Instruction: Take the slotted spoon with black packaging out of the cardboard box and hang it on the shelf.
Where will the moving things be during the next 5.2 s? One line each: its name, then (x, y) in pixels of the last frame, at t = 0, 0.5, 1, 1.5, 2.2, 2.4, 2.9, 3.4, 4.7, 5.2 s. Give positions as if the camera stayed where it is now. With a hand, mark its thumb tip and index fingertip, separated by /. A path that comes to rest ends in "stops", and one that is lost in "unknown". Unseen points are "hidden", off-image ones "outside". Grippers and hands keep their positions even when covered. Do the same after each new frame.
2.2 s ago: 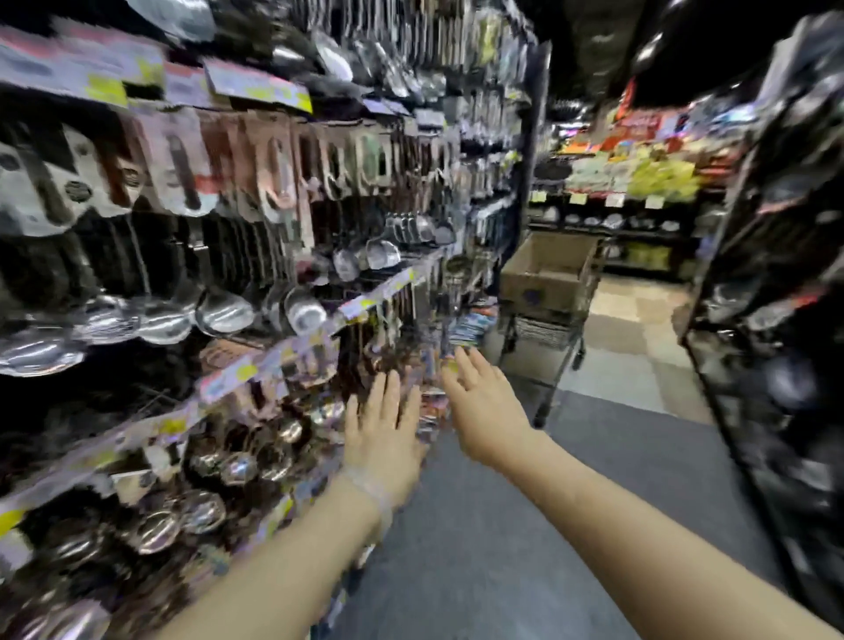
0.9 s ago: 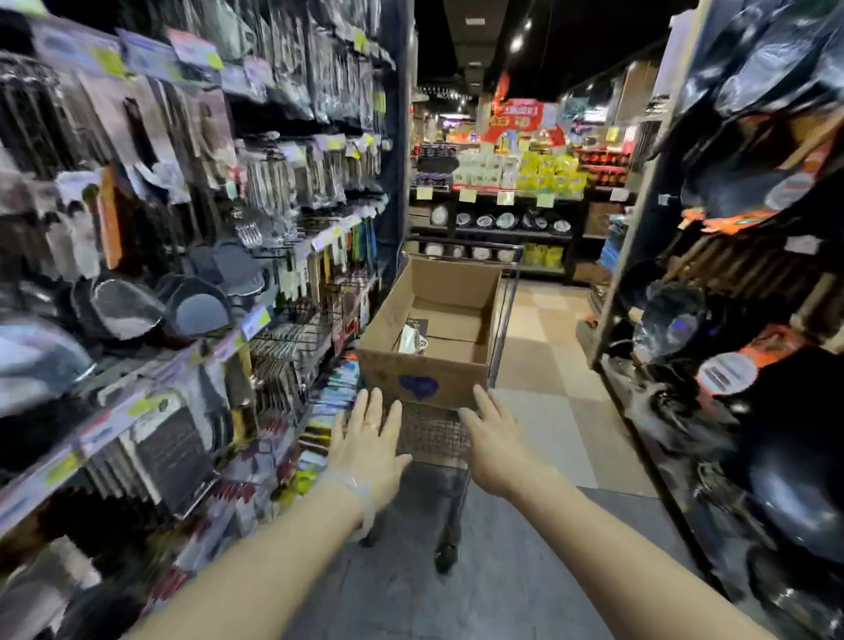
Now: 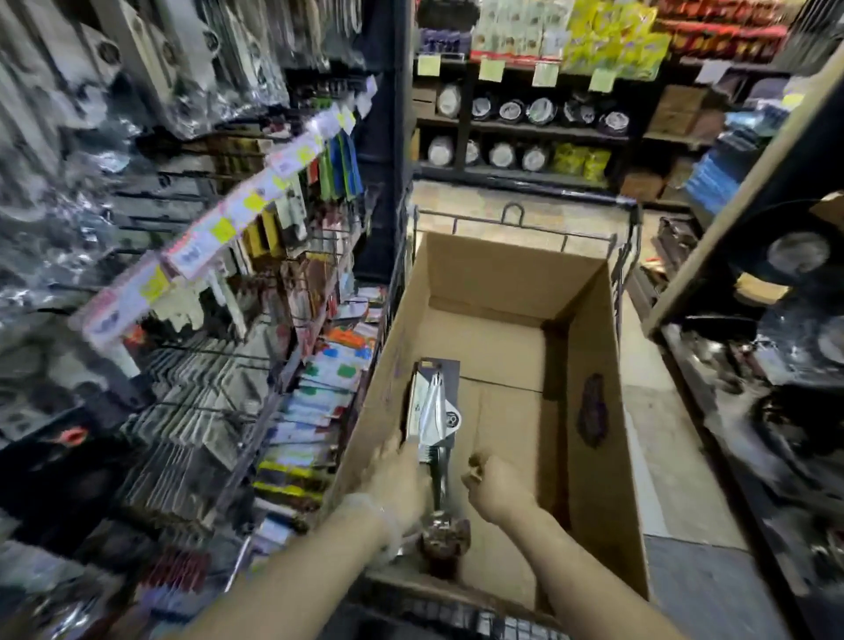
slotted spoon and ladle set on black card: (434, 455) (431, 447) (443, 440) (422, 440) (417, 434) (419, 428) (411, 409) outside hidden hidden
slotted spoon and ladle set on black card: hidden hidden (418, 428) (444, 448) (458, 440) (473, 427) (495, 384) outside hidden hidden
left hand: (423, 466)/(417, 427) (422, 454)/(409, 441) (428, 438)/(415, 429) (395, 436)/(404, 441) (398, 417)/(405, 434) (398, 411)/(409, 421) (382, 387)/(404, 404) outside unknown
right hand: (472, 473)/(473, 475) (435, 458)/(443, 457) (448, 464)/(449, 453) (432, 461)/(452, 454) (453, 450)/(446, 444) (473, 431)/(464, 427) (502, 396)/(494, 395) outside unknown

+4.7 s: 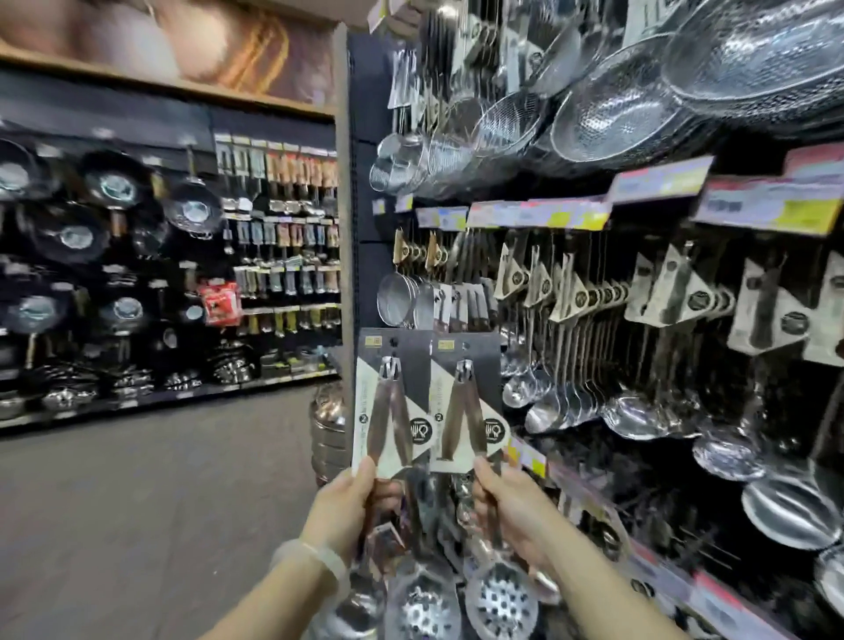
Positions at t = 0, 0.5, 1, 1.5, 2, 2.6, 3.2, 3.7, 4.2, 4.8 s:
slotted spoon and ladle set on black card: (393, 488) (381, 393) (418, 329) (433, 319) (435, 318) (439, 324) (445, 300) (449, 292) stops
slotted spoon and ladle set on black card: (466, 482) (430, 370) (461, 306) (461, 297) (488, 296) (518, 296) (453, 308) stops
left hand: (370, 461)/(385, 480) (367, 378)/(377, 391) (415, 315)/(423, 328) (430, 305)/(437, 316) (434, 305)/(441, 314) (439, 311)/(446, 323) (455, 292)/(458, 304) (456, 284)/(456, 292) (460, 290)/(463, 299) (460, 282)/(460, 291)
right hand: (471, 456)/(480, 480) (437, 356)/(434, 367) (468, 292)/(462, 302) (468, 284)/(463, 296) (494, 284)/(488, 292) (513, 289)/(539, 303) (461, 282)/(458, 249) (463, 270)/(475, 237) stops

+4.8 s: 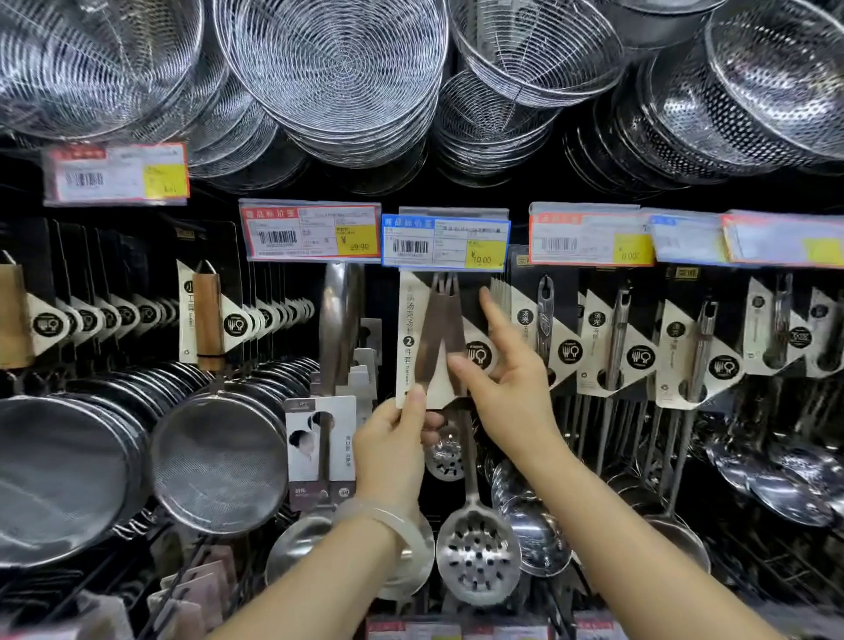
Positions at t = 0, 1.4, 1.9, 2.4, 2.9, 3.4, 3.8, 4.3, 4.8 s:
slotted spoon and ladle set on black card: (442, 422) (427, 352) (427, 358) (427, 358) hidden hidden hidden hidden hidden
left hand: (415, 385)/(435, 406) (401, 370)/(393, 317) (448, 438)/(421, 375) outside/(725, 546) outside unknown
right hand: (450, 358)/(480, 287) (445, 326)/(446, 272) (447, 412)/(440, 352) outside/(767, 571) unknown

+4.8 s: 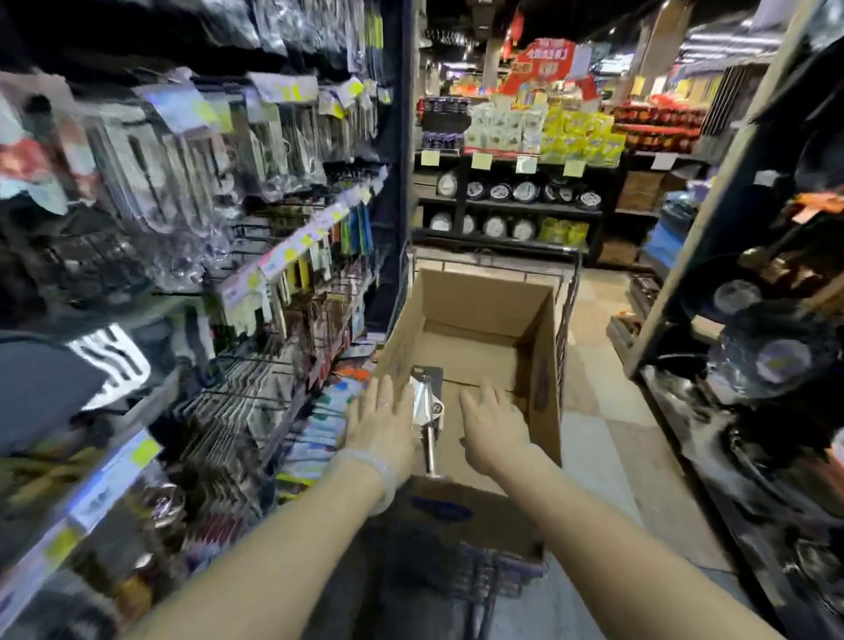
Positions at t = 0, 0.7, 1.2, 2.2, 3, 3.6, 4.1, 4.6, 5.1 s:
slotted spoon and ladle set on black card: (425, 429) (422, 425) (423, 427) (409, 386) (411, 383) (388, 348) outside hidden hidden
slotted spoon and ladle set on black card: hidden hidden hidden (430, 421) (451, 399) (440, 324) (46, 558) hidden hidden
left hand: (410, 427)/(406, 373) (415, 422)/(405, 411) (420, 425)/(409, 416) (394, 378)/(401, 382) (394, 374)/(403, 378) (367, 344)/(378, 346) outside unknown
right hand: (464, 438)/(464, 390) (424, 433)/(432, 434) (429, 433)/(431, 432) (424, 432)/(425, 432) (452, 399)/(452, 395) (446, 321)/(439, 324) (59, 540)/(21, 574) unknown

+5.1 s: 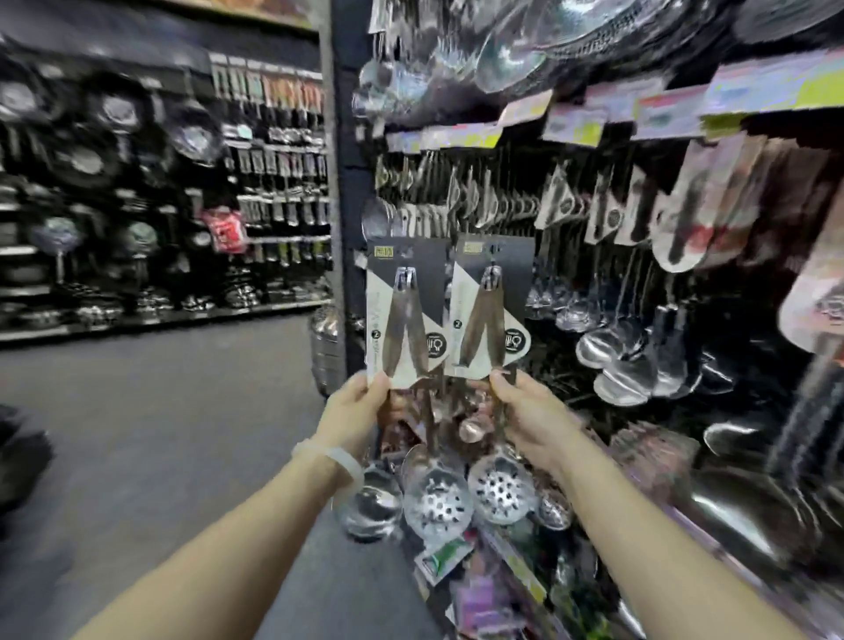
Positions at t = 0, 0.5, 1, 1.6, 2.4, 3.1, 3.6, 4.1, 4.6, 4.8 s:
slotted spoon and ladle set on black card: (406, 392) (318, 303) (345, 254) (383, 233) (386, 235) (394, 228) stops
slotted spoon and ladle set on black card: (484, 383) (369, 305) (387, 251) (427, 214) (426, 217) (432, 216) (433, 224) (432, 219) (471, 218) (482, 220)
left hand: (385, 373)/(393, 387) (307, 294)/(316, 301) (341, 245)/(344, 251) (385, 227)/(387, 230) (393, 230)/(395, 236) (399, 223)/(403, 228) stops
right hand: (488, 374)/(477, 373) (369, 297)/(362, 295) (390, 243)/(383, 242) (426, 204)/(424, 207) (423, 206)/(421, 209) (429, 207)/(427, 209) (430, 216)/(427, 217) (430, 209)/(426, 210) (467, 208)/(472, 212) (474, 211)/(486, 218)

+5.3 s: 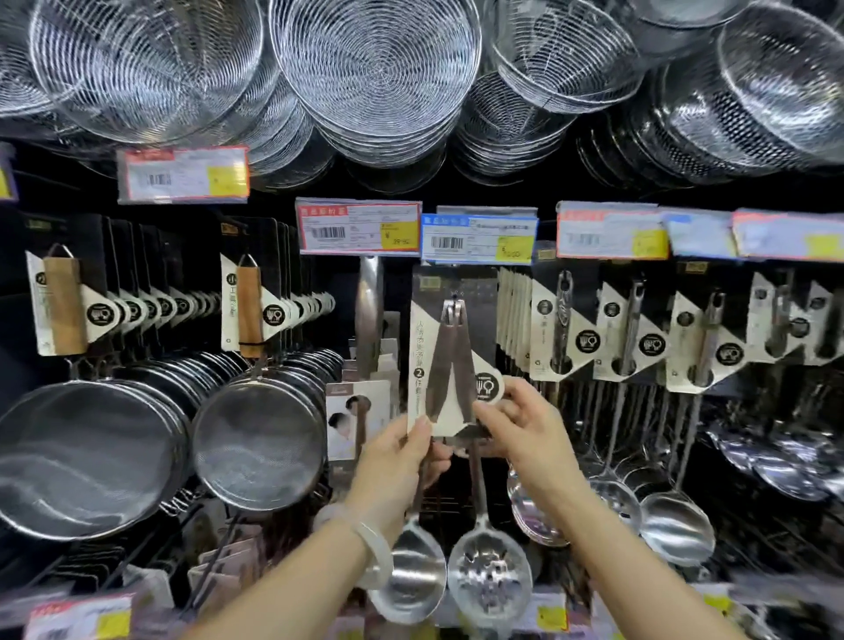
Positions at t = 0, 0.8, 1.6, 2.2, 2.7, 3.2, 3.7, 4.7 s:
slotted spoon and ladle set on black card: (452, 443) (461, 415) (472, 406) (457, 367) (452, 353) (450, 353) (450, 353) hidden
slotted spoon and ladle set on black card: (458, 377) (471, 432) (471, 432) hidden hidden hidden hidden hidden
left hand: (426, 418)/(445, 423) (434, 384)/(454, 392) (447, 379)/(462, 394) (440, 367)/(430, 356) (436, 359)/(427, 348) (442, 411)/(423, 364) (569, 518)/(561, 435) unknown
right hand: (472, 404)/(471, 388) (478, 362)/(481, 355) (489, 358)/(491, 355) (476, 336)/(477, 334) (470, 328)/(474, 330) (473, 414)/(480, 365) (601, 522)/(584, 454) unknown

